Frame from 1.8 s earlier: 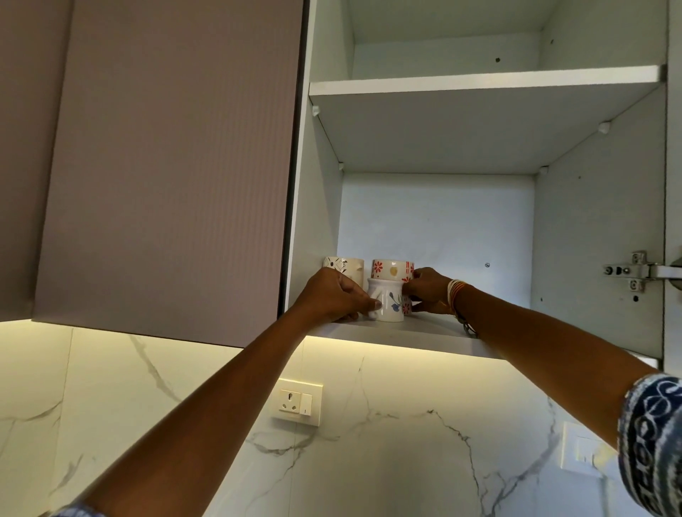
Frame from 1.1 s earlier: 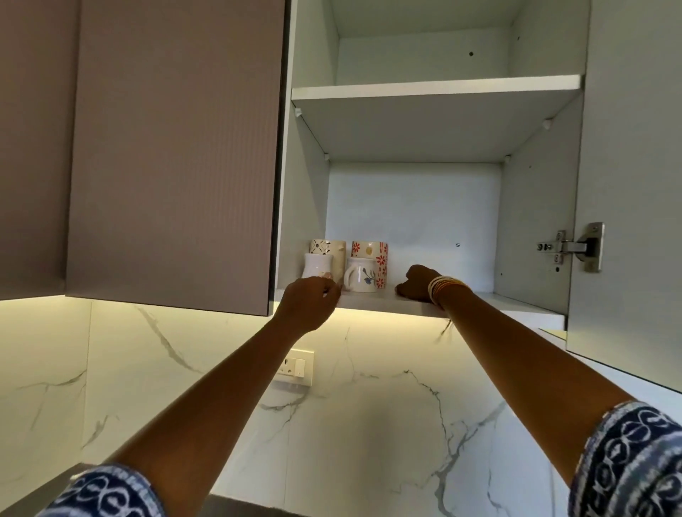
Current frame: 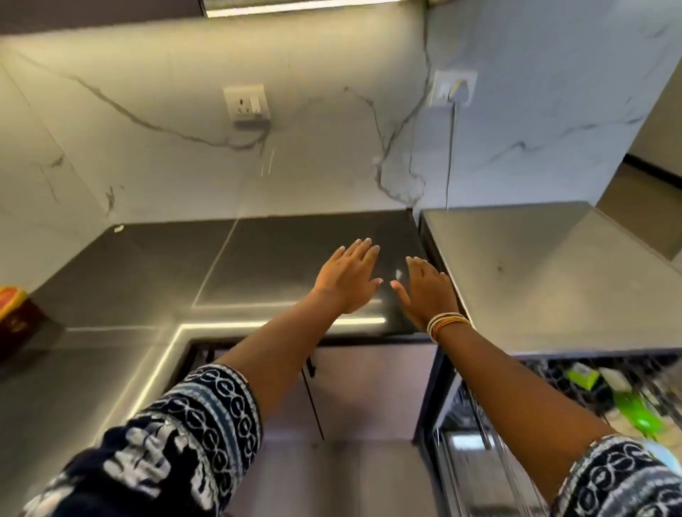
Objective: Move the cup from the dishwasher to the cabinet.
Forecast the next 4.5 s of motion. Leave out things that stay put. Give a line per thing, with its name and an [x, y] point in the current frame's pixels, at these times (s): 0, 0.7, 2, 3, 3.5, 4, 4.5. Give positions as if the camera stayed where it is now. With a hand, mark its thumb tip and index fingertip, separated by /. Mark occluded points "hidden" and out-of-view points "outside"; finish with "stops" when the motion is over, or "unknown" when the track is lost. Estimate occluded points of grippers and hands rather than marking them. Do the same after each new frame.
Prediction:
small white cup with blue flower: [413, 189] [413, 189] [523, 383] [591, 414] [612, 414] [482, 330] [316, 131]
light blue bowl: [661, 456] [661, 456] [661, 456] [653, 446] [648, 436] [550, 334] [409, 89]
left hand: [384, 285]/[377, 250] [535, 502]/[524, 458] [523, 392]/[511, 372] [578, 429]/[575, 399] [606, 424]/[589, 397] [501, 336]/[476, 313] [338, 112]/[312, 115]
right hand: [397, 290]/[413, 266] [539, 505]/[547, 488] [555, 397]/[561, 385] [623, 445]/[675, 453] [622, 436]/[663, 426] [522, 326]/[544, 302] [389, 85]/[423, 65]

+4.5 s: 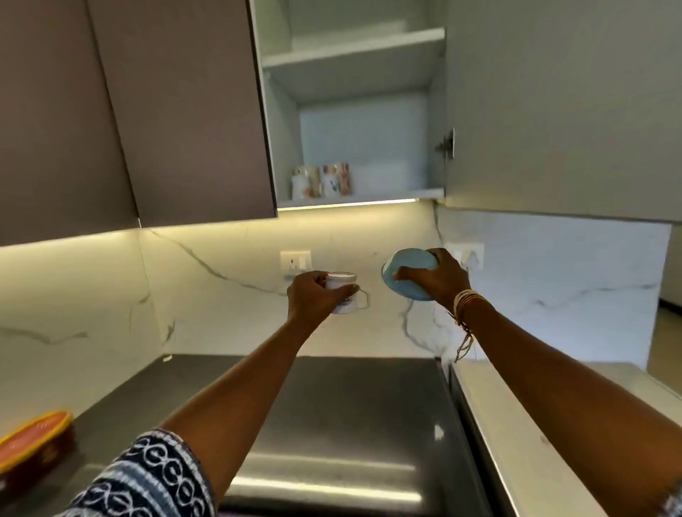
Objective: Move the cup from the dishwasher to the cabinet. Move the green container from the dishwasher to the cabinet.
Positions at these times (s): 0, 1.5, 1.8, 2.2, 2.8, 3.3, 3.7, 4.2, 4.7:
small white cup with blue flower: [343, 292] [371, 184] stops
light blue bowl: [409, 273] [396, 165] [396, 183] [390, 189] [382, 188] [357, 187] stops
left hand: [357, 286]/[338, 286] [367, 176]/[378, 172] [374, 181]/[374, 171] [367, 187]/[360, 177] [365, 189]/[357, 184] [370, 208]/[359, 193] [383, 275]/[376, 245] [479, 492]/[468, 441] outside
right hand: [394, 270]/[422, 254] [385, 159]/[406, 159] [383, 180]/[401, 176] [377, 185]/[391, 185] [395, 188]/[396, 186] [382, 193]/[395, 193] [412, 285]/[416, 252] outside/[526, 476] outside

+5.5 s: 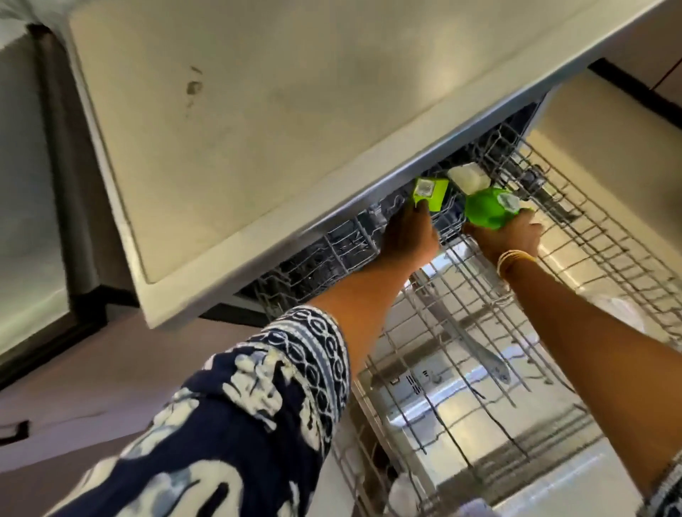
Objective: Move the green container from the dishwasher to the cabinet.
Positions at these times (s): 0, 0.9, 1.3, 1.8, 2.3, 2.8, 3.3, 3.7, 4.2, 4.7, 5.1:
small lime green square container: [429, 193] [442, 194] [420, 233] [257, 442] hidden hidden hidden hidden hidden hidden hidden
round green bowl: [492, 208] [482, 215] [466, 253] [349, 423] hidden hidden hidden hidden hidden hidden hidden
left hand: [432, 232]/[421, 203] [443, 206]/[429, 187] [433, 256]/[399, 214] [272, 480]/[214, 437] unknown
right hand: [462, 223]/[514, 218] [455, 229]/[507, 210] [439, 275]/[495, 242] [288, 485]/[375, 373] unknown

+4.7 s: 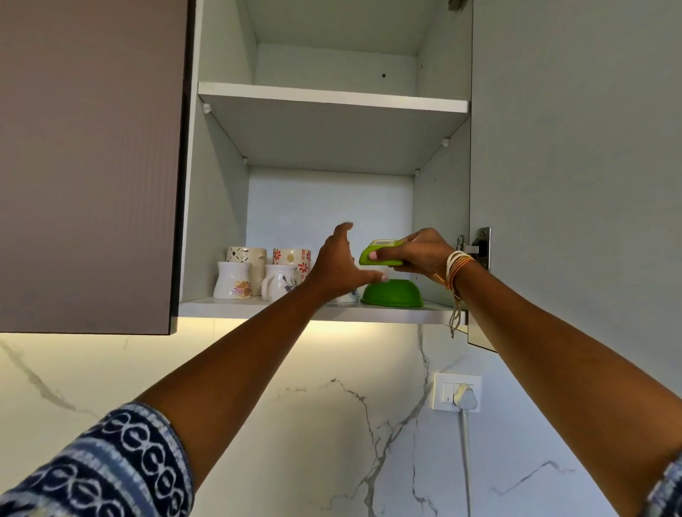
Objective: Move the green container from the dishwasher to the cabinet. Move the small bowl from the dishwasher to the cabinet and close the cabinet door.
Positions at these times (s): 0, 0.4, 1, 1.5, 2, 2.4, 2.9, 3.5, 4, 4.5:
small lime green square container: [383, 254] [403, 291] [401, 290] [396, 297] [390, 299] [390, 299] [405, 302] stops
left hand: [385, 276]/[356, 230] [383, 301]/[376, 298] [377, 302]/[375, 290] [379, 297]/[378, 289] [369, 290]/[364, 303] [370, 304]/[362, 307] [360, 359]/[344, 309] outside unknown
right hand: [371, 251]/[387, 253] [387, 272]/[403, 272] [397, 283]/[395, 290] [393, 276]/[395, 282] [378, 292]/[404, 289] [374, 294]/[396, 292] [391, 341]/[409, 310] outside unknown

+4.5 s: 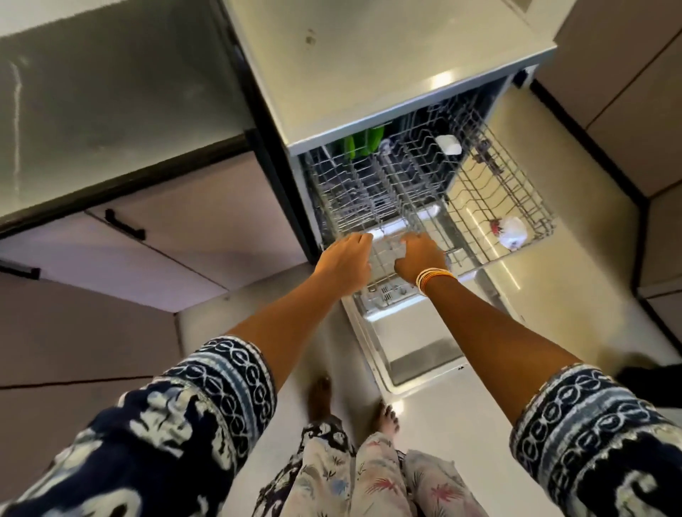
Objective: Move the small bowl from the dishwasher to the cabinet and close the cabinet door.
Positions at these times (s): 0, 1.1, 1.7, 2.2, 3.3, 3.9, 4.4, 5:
small white square container: [449, 144] [454, 140] [460, 149] [429, 170] hidden hidden hidden hidden
white bowl with red flowers: [509, 231] [508, 224] [501, 212] [466, 181] hidden hidden hidden hidden
left hand: [371, 260]/[372, 241] [454, 155]/[450, 143] [464, 161]/[452, 143] [437, 186]/[417, 166] unknown
right hand: [402, 262]/[410, 240] [491, 213]/[532, 222] [486, 198]/[530, 215] [439, 182]/[486, 171] unknown

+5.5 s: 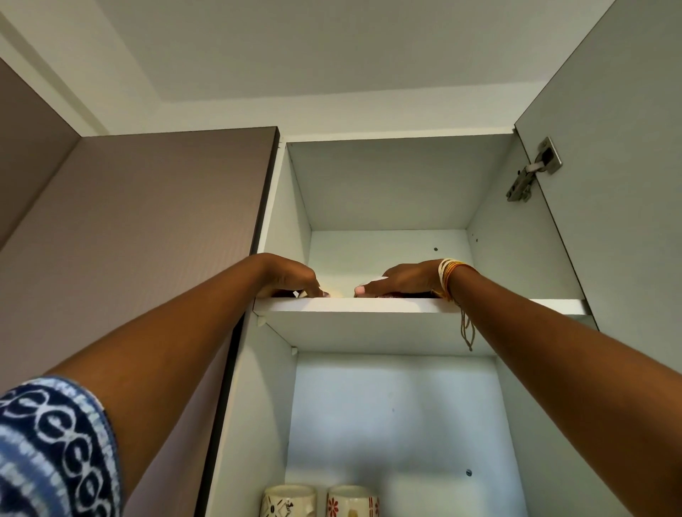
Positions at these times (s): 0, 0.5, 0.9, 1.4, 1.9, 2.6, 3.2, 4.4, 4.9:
white bowl with red flowers: [382, 290] [379, 290] [365, 291] [386, 290] [386, 290] [386, 290] [386, 290] hidden hidden
cabinet door with paper drawing: [616, 192] [616, 192] [616, 192] [616, 192] [616, 192] [616, 192] outside [453, 329] [447, 353]
left hand: [324, 298]/[315, 311] [305, 291]/[314, 286] [312, 287]/[305, 283] [360, 354]/[342, 288] [421, 435]/[371, 279] unknown
right hand: [357, 286]/[375, 303] [375, 288]/[387, 304] [373, 283]/[392, 291] [411, 362]/[427, 299] [529, 460]/[536, 340] unknown

